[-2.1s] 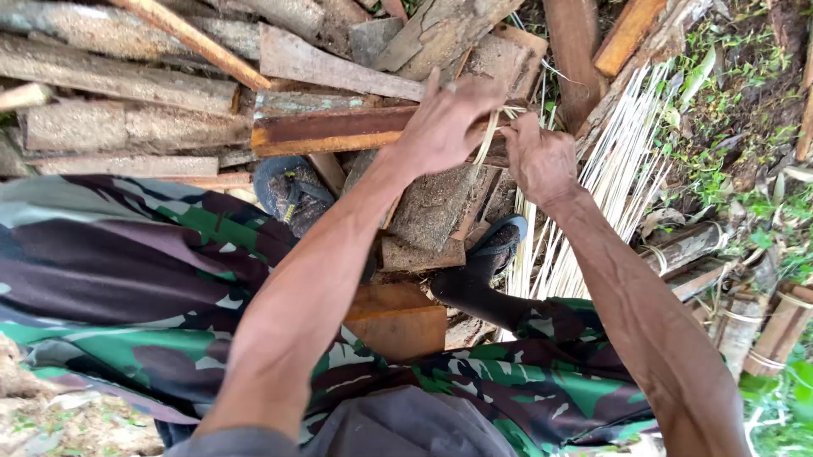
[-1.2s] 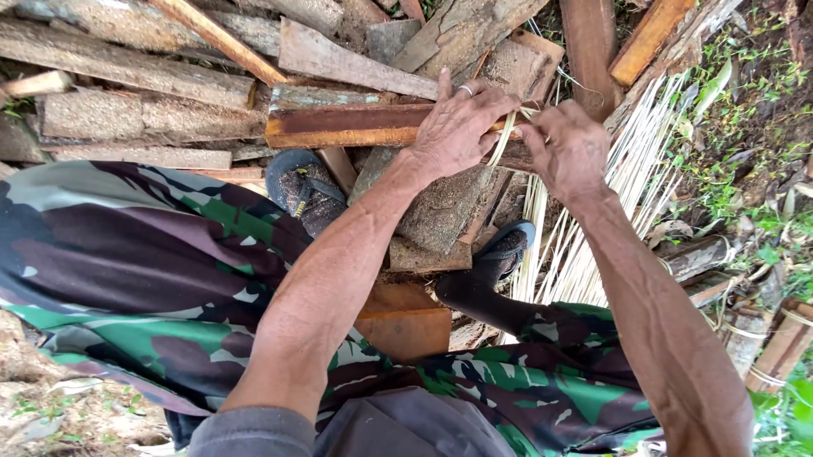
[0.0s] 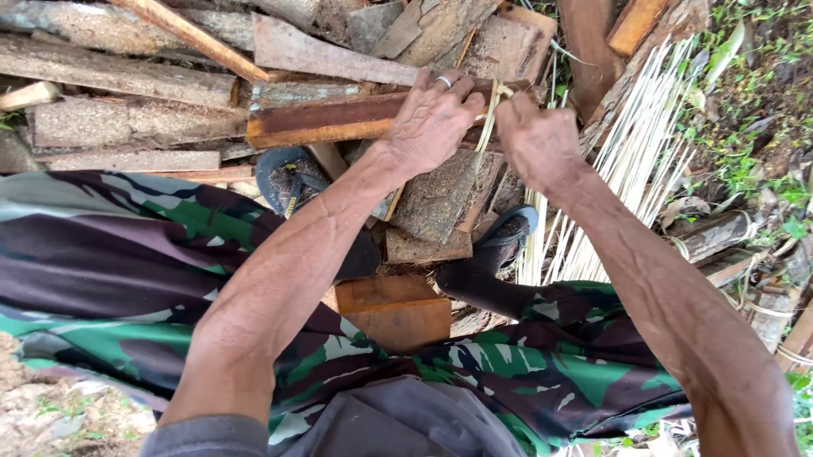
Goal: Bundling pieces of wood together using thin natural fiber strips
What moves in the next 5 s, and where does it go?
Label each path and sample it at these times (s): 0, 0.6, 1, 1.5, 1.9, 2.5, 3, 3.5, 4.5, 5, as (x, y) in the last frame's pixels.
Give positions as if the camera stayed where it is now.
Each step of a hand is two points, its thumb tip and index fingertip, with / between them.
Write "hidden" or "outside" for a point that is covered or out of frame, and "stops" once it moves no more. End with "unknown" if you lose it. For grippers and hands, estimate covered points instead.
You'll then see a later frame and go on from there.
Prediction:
bundle of split wood pieces: (385, 108) (392, 111) (390, 110) (410, 117) (403, 121) (405, 121) (400, 123) (399, 121) (392, 123) (367, 121)
thin pale fiber strip: (493, 108) (496, 110) (500, 115) (502, 123) (497, 145) (496, 151) (492, 151) (489, 141) (475, 132) (458, 136)
left hand: (456, 113)/(464, 102) (457, 113)/(465, 99) (458, 116)/(471, 122) (453, 141)/(451, 153) (497, 135)/(496, 145) (480, 157)/(493, 150) (474, 154)/(490, 150) (481, 147)/(493, 157) (298, 145)/(304, 150) (271, 138)/(297, 131)
right hand: (508, 108)/(515, 122) (522, 109)/(507, 90) (505, 109)/(510, 95) (466, 140)/(457, 144) (488, 151)/(502, 144) (485, 169)/(490, 161) (476, 168)/(479, 157) (493, 146)/(508, 154) (322, 96)/(319, 56) (314, 157)/(301, 74)

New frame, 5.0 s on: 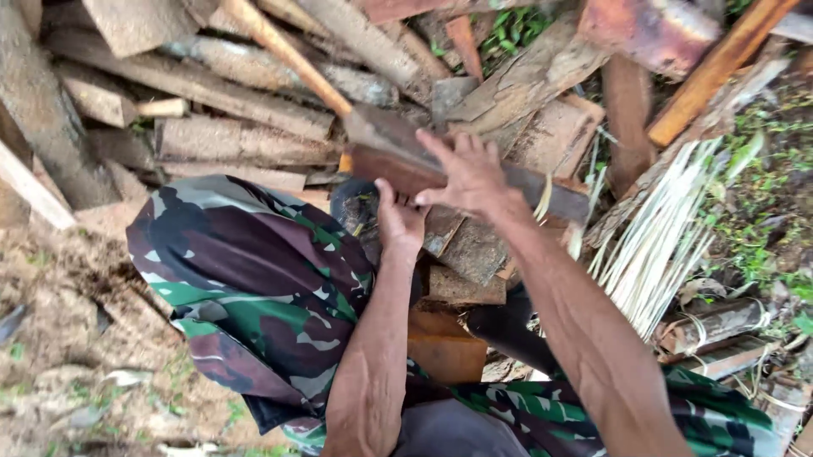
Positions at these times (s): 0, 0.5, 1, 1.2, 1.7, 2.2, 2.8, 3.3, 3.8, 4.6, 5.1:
bundle of split wood pieces: (464, 175) (649, 132) (475, 163) (470, 159) (475, 167) (476, 152) (470, 160) (454, 160) (471, 164) (502, 164) (495, 162)
thin pale fiber strip: (545, 199) (470, 166) (386, 129) (392, 124) (390, 134) (392, 130) (386, 131) (380, 125) (390, 131) (428, 132) (424, 128)
thin pale fiber strip: hidden hidden hidden hidden hidden (625, 194) (584, 77) (630, 150) outside hidden hidden
left hand: (376, 178)/(395, 174) (611, 126)/(618, 53) (559, 179)/(539, 152) (546, 167)/(529, 146) (535, 141)/(515, 134) (540, 110)/(517, 121) (573, 135)/(578, 122) (559, 135)/(558, 129) (562, 147)/(568, 137) (575, 134)/(577, 126) (576, 135)/(573, 132)
right hand: (417, 200)/(419, 132) (574, 184)/(722, 141) (521, 189)/(506, 192) (493, 235)/(499, 217) (559, 296)/(574, 296) (610, 283)/(611, 280) (583, 209)/(579, 199) (620, 218)/(627, 202) (794, 201)/(809, 193) (638, 351)/(648, 355) unknown

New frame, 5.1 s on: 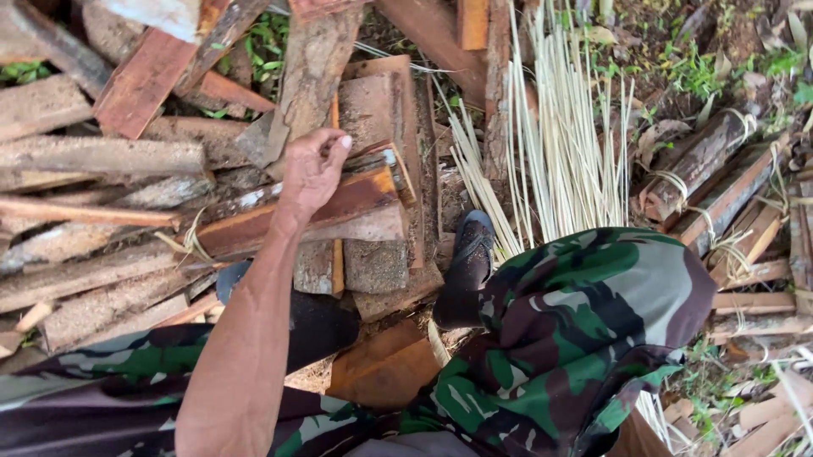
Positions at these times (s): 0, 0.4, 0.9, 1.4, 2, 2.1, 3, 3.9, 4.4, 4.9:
bundle of split wood pieces: (295, 213) (287, 222) (300, 222) (305, 218) (319, 216) (318, 216) (307, 222) (331, 217) (319, 218) (302, 219)
thin pale fiber strip: (191, 241) (196, 248) (213, 244) (221, 243) (237, 239) (233, 240) (220, 244) (248, 241) (234, 241) (218, 242)
thin pale fiber strip: hidden hidden (354, 119) (357, 148) (382, 246) (378, 254) (352, 177) (398, 274) (349, 190) (351, 177)
left hand: (348, 141)/(349, 139) (335, 139)/(348, 138) (354, 155)/(336, 121) (335, 134)/(345, 134) (362, 147)/(368, 147) (355, 151)/(365, 152) (352, 170)/(349, 163) (359, 159)/(363, 158) (343, 164)/(354, 178) (352, 190)/(342, 165)

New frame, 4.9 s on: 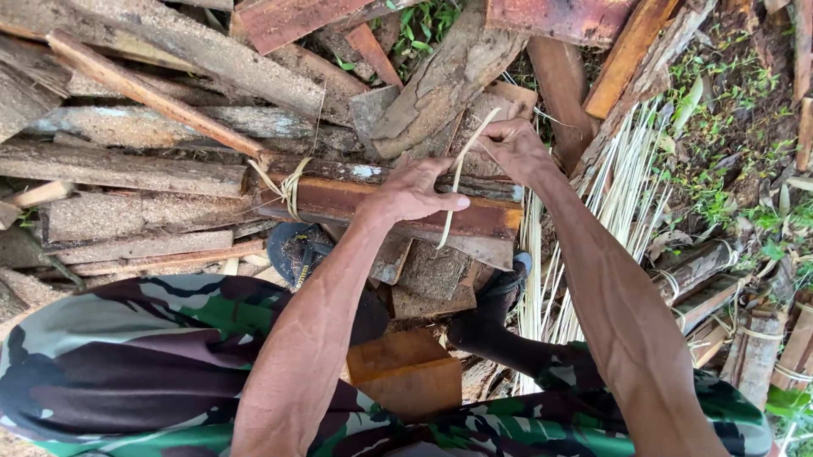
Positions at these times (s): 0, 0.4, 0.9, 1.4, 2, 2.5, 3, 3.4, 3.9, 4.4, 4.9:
thin pale fiber strip: (455, 184) (451, 195) (443, 204) (442, 205) (445, 223) (443, 221) (441, 219) (442, 221) (442, 226) (443, 233) (442, 226)
left hand: (464, 202)/(447, 167) (465, 206)/(451, 171) (466, 203)/(447, 167) (463, 203)/(446, 165) (462, 203)/(456, 166) (459, 203)/(461, 171) (463, 201)/(461, 165) (460, 200)/(462, 163) (463, 199)/(461, 166) (462, 210)/(460, 179) (455, 204)/(460, 178)
right hand: (476, 141)/(472, 146) (542, 177)/(536, 170) (489, 252)/(476, 246) (457, 271)/(454, 263) (417, 302)/(411, 281) (424, 278)/(429, 267) (426, 275)/(429, 249) (425, 283)/(421, 258) (428, 303)/(438, 278) (444, 304)/(450, 269) (421, 294)/(415, 293)

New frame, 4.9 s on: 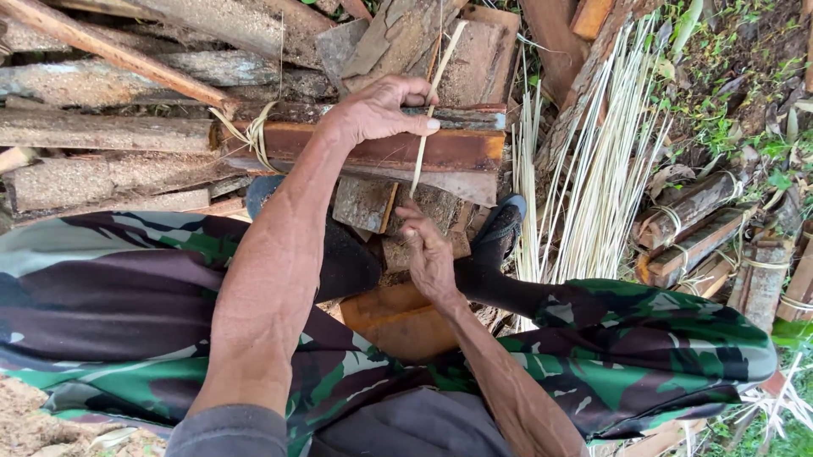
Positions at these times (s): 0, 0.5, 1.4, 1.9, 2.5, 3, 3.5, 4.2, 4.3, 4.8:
bundle of split wood pieces: (366, 145) (365, 145) (365, 145) (365, 145) (365, 145) (365, 130) (356, 133) (355, 129) (378, 134) (376, 127)
thin pale fiber strip: (255, 133) (250, 140) (250, 140) (250, 140) (250, 140) (261, 137) (253, 143) (254, 137) (268, 143) (275, 141)
thin pale fiber strip: (419, 159) (422, 151) (422, 148) (419, 156) (415, 139) (428, 133) (413, 122) (411, 123) (418, 128) (438, 123)
left hand: (431, 134)/(435, 106) (443, 76)/(440, 94) (426, 45)/(418, 44) (429, 56)/(432, 64) (453, 34)/(445, 68) (432, 101)/(447, 96) (431, 131)/(428, 85) (424, 130)/(419, 106) (432, 130)/(438, 95) (434, 123)/(447, 117)
right hand: (403, 231)/(397, 230) (407, 208)/(414, 233) (406, 234)/(414, 257) (394, 223)/(394, 248) (399, 177)/(396, 188) (444, 130)/(432, 118) (428, 110)/(421, 102) (431, 88)/(401, 67) (446, 99)/(410, 71) (450, 151)/(492, 159)

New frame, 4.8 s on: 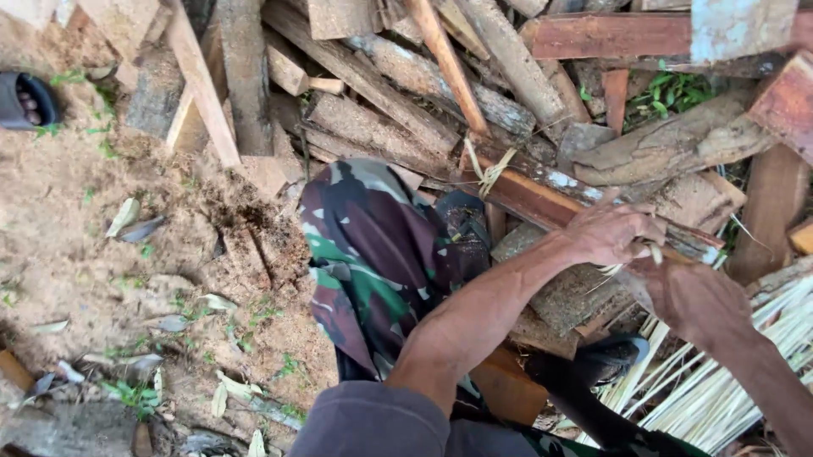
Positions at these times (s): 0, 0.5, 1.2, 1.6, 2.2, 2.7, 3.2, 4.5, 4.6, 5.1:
bundle of split wood pieces: (578, 218) (570, 209) (557, 216) (567, 217) (558, 214) (560, 216) (564, 217) (562, 231) stops
thin pale fiber strip: (489, 176) (479, 180) (473, 178) (482, 182) (481, 181) (481, 182) (484, 187) (478, 202) stops
thin pale fiber strip: (642, 251) (615, 252) (622, 251) (628, 260) (630, 257) (629, 260) (624, 267) (645, 269) stops
left hand: (640, 249)/(655, 252) (625, 242)/(637, 239) (622, 252)/(634, 254) (623, 262)/(654, 257) (634, 259)/(650, 251) (634, 259)/(646, 249) (623, 258)/(653, 254) (635, 290)/(633, 279) (638, 288)/(639, 280) (640, 278)/(640, 277)
right hand: (637, 278)/(669, 309) (668, 227)/(673, 228) (673, 274)/(679, 262) (651, 276)/(646, 297) (671, 246)/(662, 251) (677, 267)/(686, 268) (627, 281)/(623, 302) (670, 289)/(692, 258) (667, 290)/(689, 263) (660, 273)/(678, 264)

